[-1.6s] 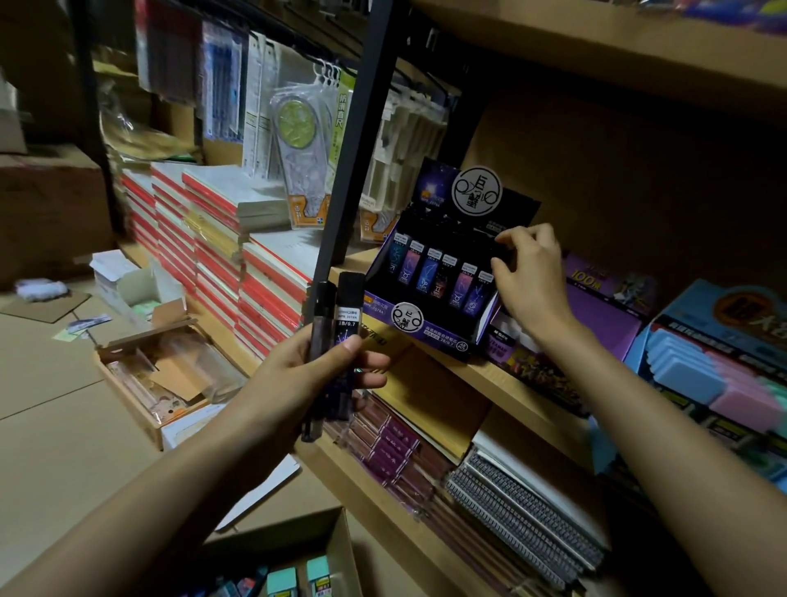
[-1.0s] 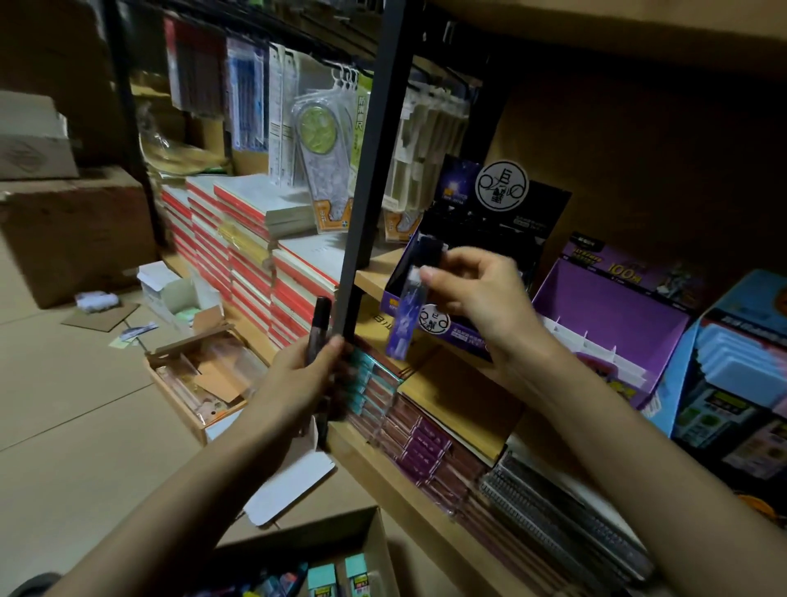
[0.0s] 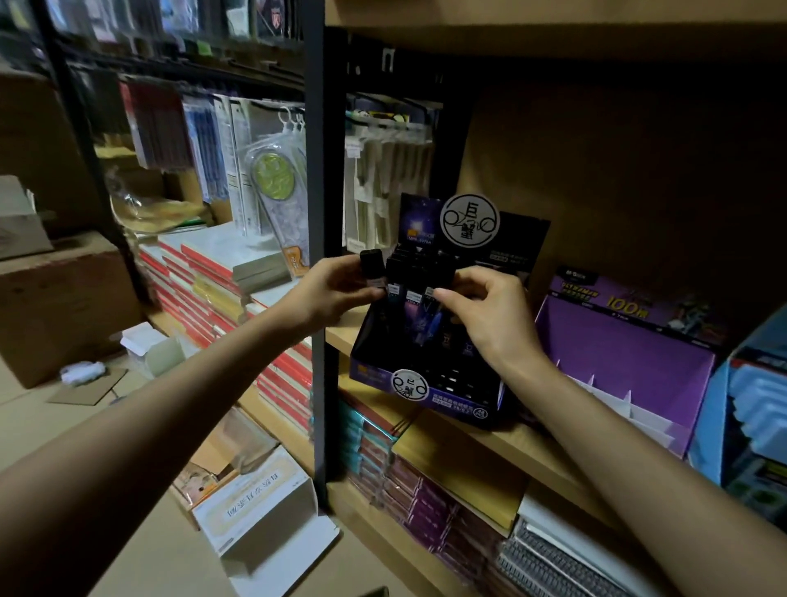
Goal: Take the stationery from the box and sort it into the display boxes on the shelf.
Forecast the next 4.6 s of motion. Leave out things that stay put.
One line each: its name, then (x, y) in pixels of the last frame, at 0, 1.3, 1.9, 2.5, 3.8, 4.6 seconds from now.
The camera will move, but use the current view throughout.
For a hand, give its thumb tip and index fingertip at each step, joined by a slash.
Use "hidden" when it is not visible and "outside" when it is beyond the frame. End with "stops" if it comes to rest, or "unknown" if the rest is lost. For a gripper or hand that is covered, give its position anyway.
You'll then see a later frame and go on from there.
purple-blue lead tube with black cap: (429, 313) (405, 320) stops
dark red lead tube with black cap: (375, 286) (386, 309) stops
left hand: (378, 297)/(390, 269) (391, 305)/(378, 274) (320, 408)/(319, 397) outside outside outside
right hand: (433, 288)/(434, 280) (407, 294)/(412, 294) (401, 374)/(403, 365) outside outside outside

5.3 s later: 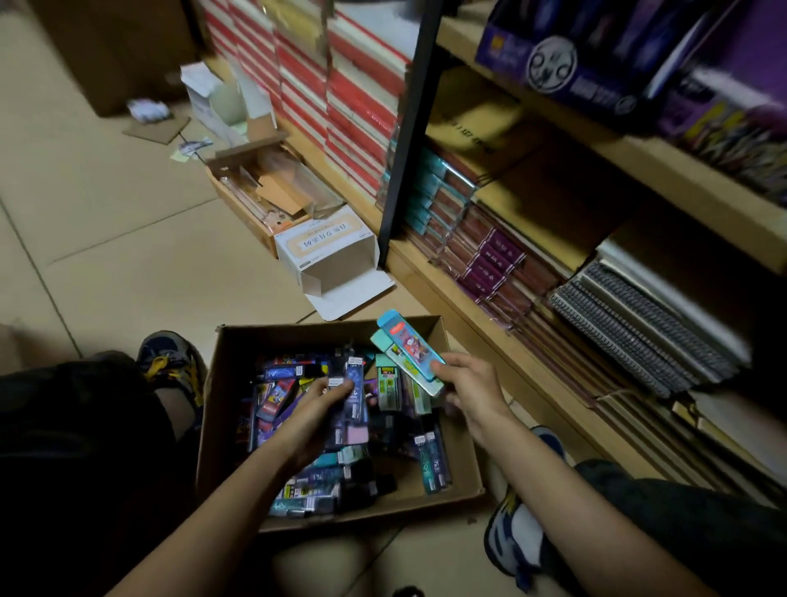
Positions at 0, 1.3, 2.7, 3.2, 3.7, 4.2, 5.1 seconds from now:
blue lead case with red cartoon label: (412, 345) (621, 112) (753, 22) stops
wide mint-green lead case: (403, 363) (528, 163) (560, 138) (770, 134) outside outside outside
blue lead tube with black cap: (354, 391) hidden hidden (676, 99) (776, 138) (786, 174) outside
dark blue lead tube with black cap: hidden hidden hidden (588, 149) (660, 175) (664, 204) (731, 175)
wide pink lead case: (357, 431) (496, 228) (521, 203) (586, 225) (642, 264) (649, 291) (712, 278)
left hand: (354, 383)/(354, 384) (552, 142)/(529, 150) (591, 108)/(561, 119) (651, 151)/(638, 132) (733, 192)/(712, 151) (727, 222)/(719, 177) outside/(751, 163)
right hand: (429, 368)/(427, 361) (616, 99)/(615, 94) (575, 81)/(578, 91) outside outside outside outside

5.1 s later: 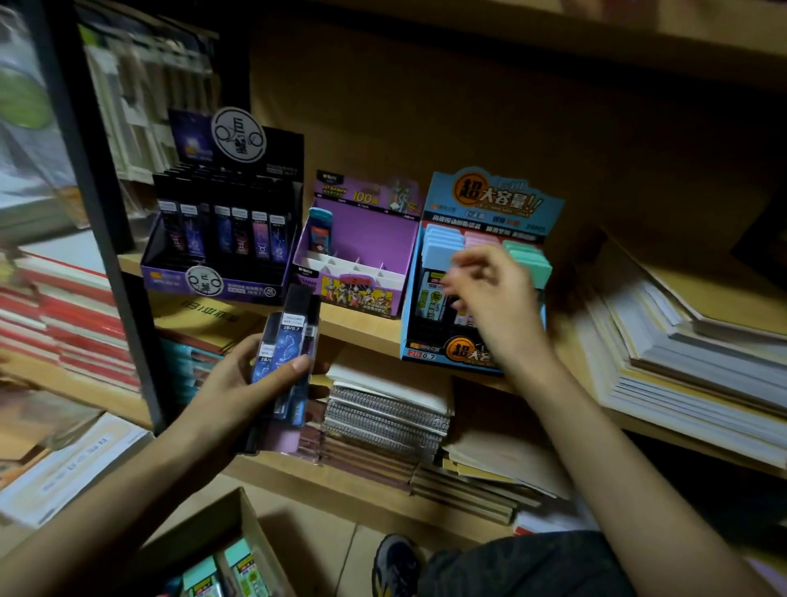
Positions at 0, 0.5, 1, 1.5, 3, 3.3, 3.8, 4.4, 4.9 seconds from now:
blue lead tube with black cap: (291, 340) (252, 353) (207, 280) (210, 219) (215, 229) stops
pink-and-blue lead tube with black cap: hidden (248, 399) (165, 317) (61, 300) (79, 289) (135, 250) (231, 224) (237, 237) hidden
dark blue lead tube with black cap: (264, 366) (218, 363) (112, 330) (6, 318) (32, 310) (51, 311) (49, 319) (51, 321) (57, 319)
wide pink lead case: (284, 431) (235, 432) (147, 375) (45, 355) (62, 338) (86, 318) (85, 323) stops
left hand: (309, 383)/(304, 337) (248, 347)/(258, 338) (136, 305)/(145, 294) (37, 290)/(47, 279) (52, 285)/(65, 269) (67, 283)/(85, 270) (69, 293)/(78, 274) (70, 295)/(79, 278) (75, 296)/(87, 274)
right hand: (450, 270)/(448, 262) (243, 320)/(260, 320) (206, 240)/(210, 251) (208, 199)/(208, 194) (105, 230)/(109, 258) (134, 217)/(139, 221) (239, 201)/(239, 193) (243, 218)/(248, 217) (98, 232)/(113, 239)

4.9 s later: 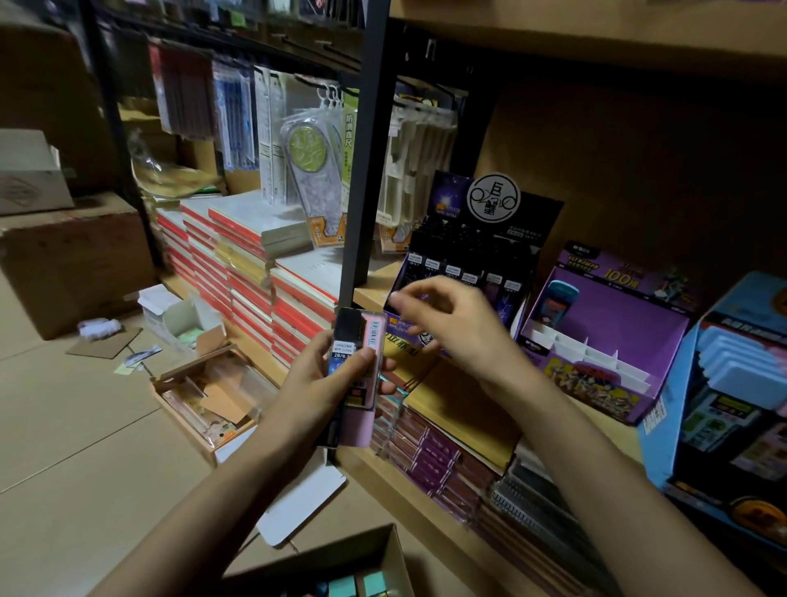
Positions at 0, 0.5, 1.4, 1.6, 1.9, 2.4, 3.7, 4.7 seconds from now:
dark blue lead tube with black cap: (342, 363) (426, 328) (494, 299) (491, 302) stops
wide pink lead case: (364, 379) (378, 391) (369, 377) (374, 378) (380, 379) (473, 386) outside outside
left hand: (367, 353)/(368, 326) (389, 359)/(390, 346) (369, 346)/(374, 335) (374, 347)/(379, 337) (380, 345)/(385, 340) (449, 366)/(452, 345) (705, 499)/(676, 425) (505, 550)/(518, 535)
right hand: (392, 296)/(394, 299) (442, 289)/(442, 292) (502, 273)/(499, 266) (503, 276)/(502, 280) (497, 278)/(502, 293) (485, 417)/(480, 408) outside (701, 500)/(688, 484)

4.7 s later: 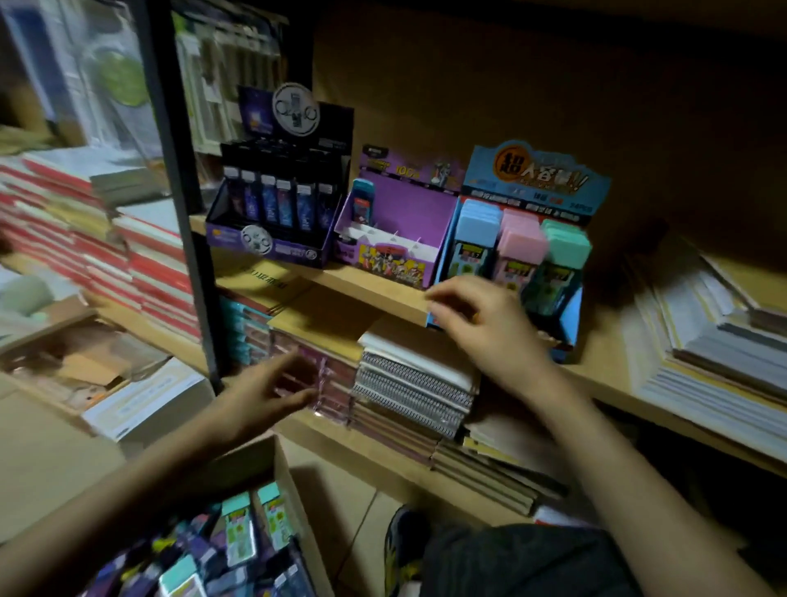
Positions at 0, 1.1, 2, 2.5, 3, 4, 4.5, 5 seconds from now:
wide mint-green lead case: (240, 528) (240, 528) (243, 530) (234, 545) (229, 538) (203, 520) (182, 430) (172, 299)
wide mint-green lead case: (183, 581) (183, 581) (183, 581) outside (177, 589) (170, 590) (134, 508) (123, 361)
purple Libra lead tube with black cap: hidden (124, 563) (124, 563) (132, 565) (144, 569) (123, 519) (100, 420) (96, 266)
teal-purple lead tube with black cap: hidden (188, 542) (188, 542) (188, 542) (194, 542) (195, 503) (201, 419) (222, 280)
left hand: (316, 392)/(324, 376) outside outside outside (181, 594)/outside (176, 521)/(184, 514) (157, 435)/(156, 415) (142, 295)/(145, 268)
right hand: (427, 305)/(421, 297) (231, 589)/(254, 549) (232, 530)/(252, 516) (214, 544)/(245, 531) (197, 571)/(222, 544) (196, 519)/(186, 503) (223, 413)/(220, 405) (242, 272)/(250, 259)

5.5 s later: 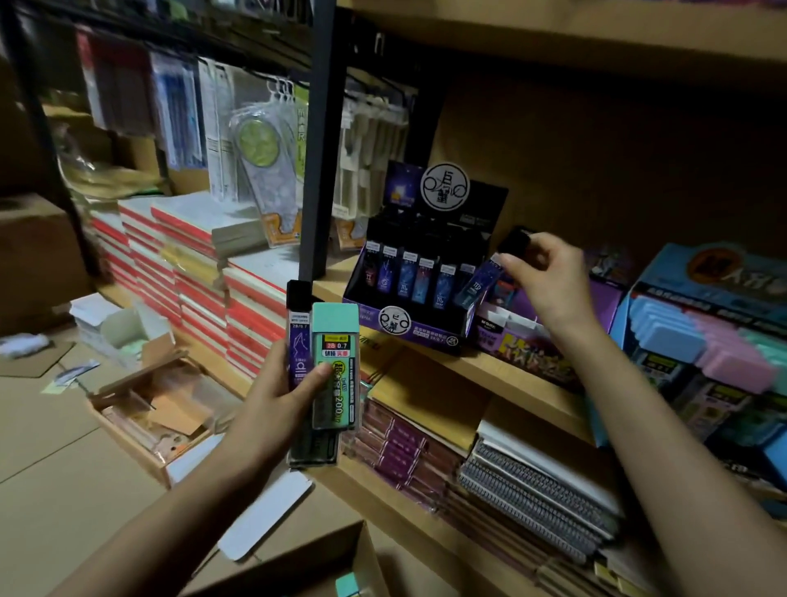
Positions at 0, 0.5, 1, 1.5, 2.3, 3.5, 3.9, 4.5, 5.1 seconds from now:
wide mint-green lead case: (334, 366) (327, 371) (340, 373) (426, 407) outside outside outside outside hidden
wide mint-green lead case: (314, 443) (306, 447) (317, 447) (372, 470) (487, 448) (521, 476) (509, 466) (769, 376) (775, 417)
purple Libra lead tube with black cap: (299, 337) (289, 338) (297, 335) (368, 364) (469, 385) (496, 402) (483, 393) (493, 397) (499, 410)
teal-purple lead tube with black cap: (487, 273) (466, 287) stops
left hand: (323, 362)/(320, 332) (314, 364)/(311, 334) (326, 362)/(326, 335) (387, 394)/(386, 356) (494, 416)/(504, 389) (530, 446)/(534, 406) (518, 428)/(512, 398) (523, 439)/(512, 422) (529, 452)/(517, 434)
right hand: (498, 251)/(500, 241) (470, 267)/(480, 259) (482, 253)/(490, 295) (419, 354)/(420, 348) outside (731, 391)/(728, 397) (536, 417)/(539, 407) outside outside

